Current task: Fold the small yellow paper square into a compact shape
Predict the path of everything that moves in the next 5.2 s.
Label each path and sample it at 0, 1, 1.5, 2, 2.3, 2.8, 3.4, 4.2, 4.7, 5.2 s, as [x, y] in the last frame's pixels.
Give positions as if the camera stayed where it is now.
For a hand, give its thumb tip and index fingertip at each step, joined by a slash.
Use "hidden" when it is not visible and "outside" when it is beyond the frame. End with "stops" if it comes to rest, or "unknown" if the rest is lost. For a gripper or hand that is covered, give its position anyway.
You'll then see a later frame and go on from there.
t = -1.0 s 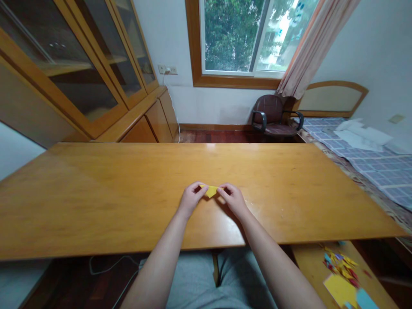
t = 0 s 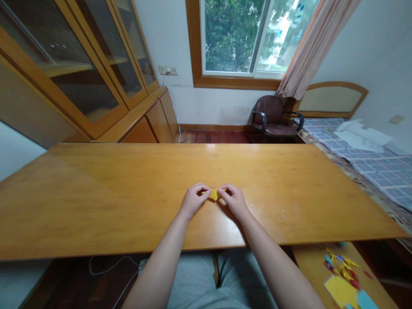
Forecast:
yellow folded paper: [214, 194] [215, 192] [215, 192] [214, 192] [210, 187] [215, 192] [220, 187] [215, 194] [210, 187] [215, 190]
left hand: [210, 191]/[211, 194] [211, 190]/[212, 191] [212, 191]/[212, 192] [212, 191]/[213, 193] [206, 187]/[207, 190] [210, 190]/[211, 193] [200, 184]/[201, 185] [212, 191]/[213, 193] [204, 186]/[205, 189] [208, 188]/[208, 192]
right hand: [220, 191]/[218, 193] [221, 189]/[219, 191] [218, 191]/[217, 190] [219, 192]/[218, 193] [230, 184]/[228, 186] [220, 189]/[220, 191] [227, 185]/[225, 187] [218, 192]/[217, 194] [230, 184]/[228, 186] [221, 188]/[223, 195]

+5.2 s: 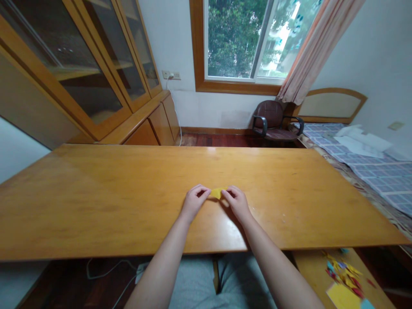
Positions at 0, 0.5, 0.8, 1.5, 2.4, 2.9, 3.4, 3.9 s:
left hand: [209, 191]/[210, 195] [204, 187]/[205, 188] [214, 196]/[215, 186] [216, 197]/[217, 190] [212, 193]/[212, 189] [212, 193]/[213, 188] [216, 197]/[216, 192] [214, 196]/[216, 195]

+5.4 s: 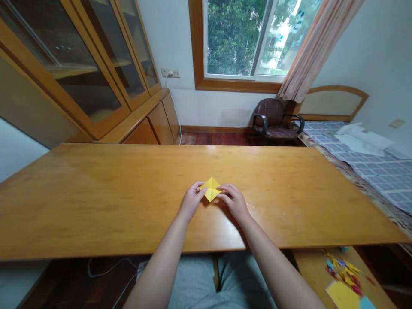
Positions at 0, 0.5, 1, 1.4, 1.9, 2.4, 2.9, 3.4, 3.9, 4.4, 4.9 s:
left hand: [207, 189]/[207, 186] [207, 187]/[208, 187] [217, 199]/[213, 187] [212, 193]/[207, 193] [211, 192]/[209, 184] [209, 191]/[211, 183] [212, 194]/[214, 183] [211, 194]/[215, 189] [211, 192]/[213, 190] [211, 191]/[211, 192] [206, 188]/[206, 191]
right hand: [220, 194]/[217, 190] [221, 193]/[219, 192] [223, 191]/[221, 193] [221, 193]/[220, 193] [221, 194]/[221, 188] [224, 190]/[224, 186] [225, 189]/[226, 185] [224, 190]/[223, 188] [219, 194]/[217, 193] [224, 190]/[222, 192] [229, 187]/[227, 191]

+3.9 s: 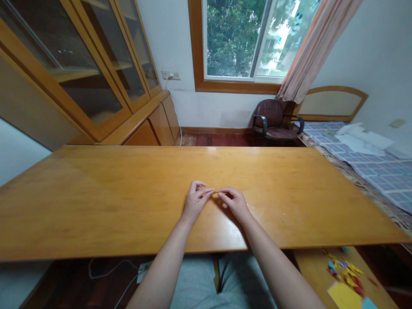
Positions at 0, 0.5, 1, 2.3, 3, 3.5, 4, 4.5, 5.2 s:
yellow folded paper: [216, 191] [218, 194] [219, 192] [215, 190] [213, 182] [212, 178] stops
left hand: [211, 193]/[214, 191] [212, 192]/[212, 193] [206, 189]/[207, 192] [206, 189]/[208, 189] [203, 185]/[205, 184] [207, 176]/[206, 169] [208, 177]/[207, 168] [207, 174]/[205, 165] [207, 175]/[204, 166]
right hand: [220, 195]/[218, 194] [225, 190]/[223, 193] [229, 188]/[228, 191] [221, 190]/[220, 187] [218, 185]/[221, 174] [217, 182]/[219, 169] [219, 177]/[223, 166] [219, 177]/[221, 169] [218, 179]/[221, 170]

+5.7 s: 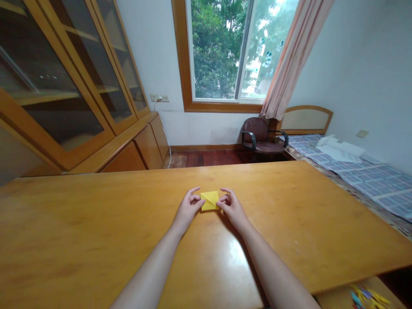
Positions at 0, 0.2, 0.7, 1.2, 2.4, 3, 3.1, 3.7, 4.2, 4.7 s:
left hand: [205, 200]/[201, 190] [205, 201]/[205, 200] [202, 203]/[205, 203] [201, 203]/[204, 204] [209, 208]/[208, 203] [206, 204]/[206, 202] [208, 206]/[205, 197] [209, 205]/[208, 205] [207, 205]/[207, 206] [207, 206]/[206, 201]
right hand: [217, 203]/[220, 191] [217, 203]/[219, 193] [217, 205]/[216, 202] [217, 207]/[214, 203] [216, 205]/[213, 205] [216, 204]/[213, 205] [217, 204]/[214, 204] [215, 206]/[212, 205] [216, 203]/[216, 207] [216, 203]/[221, 204]

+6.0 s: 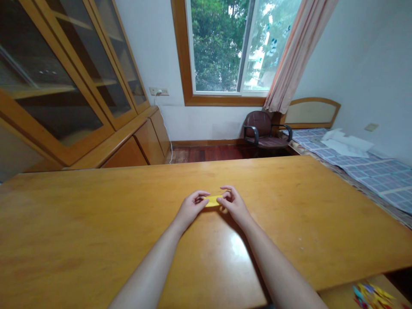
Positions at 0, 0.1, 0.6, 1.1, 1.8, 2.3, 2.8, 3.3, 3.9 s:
right hand: [219, 199]/[221, 190] [219, 199]/[221, 190] [219, 198]/[221, 191] [219, 199]/[221, 191] [218, 198]/[219, 195] [219, 198]/[218, 196] [219, 198]/[219, 195] [219, 198]/[218, 196] [218, 199]/[217, 200]

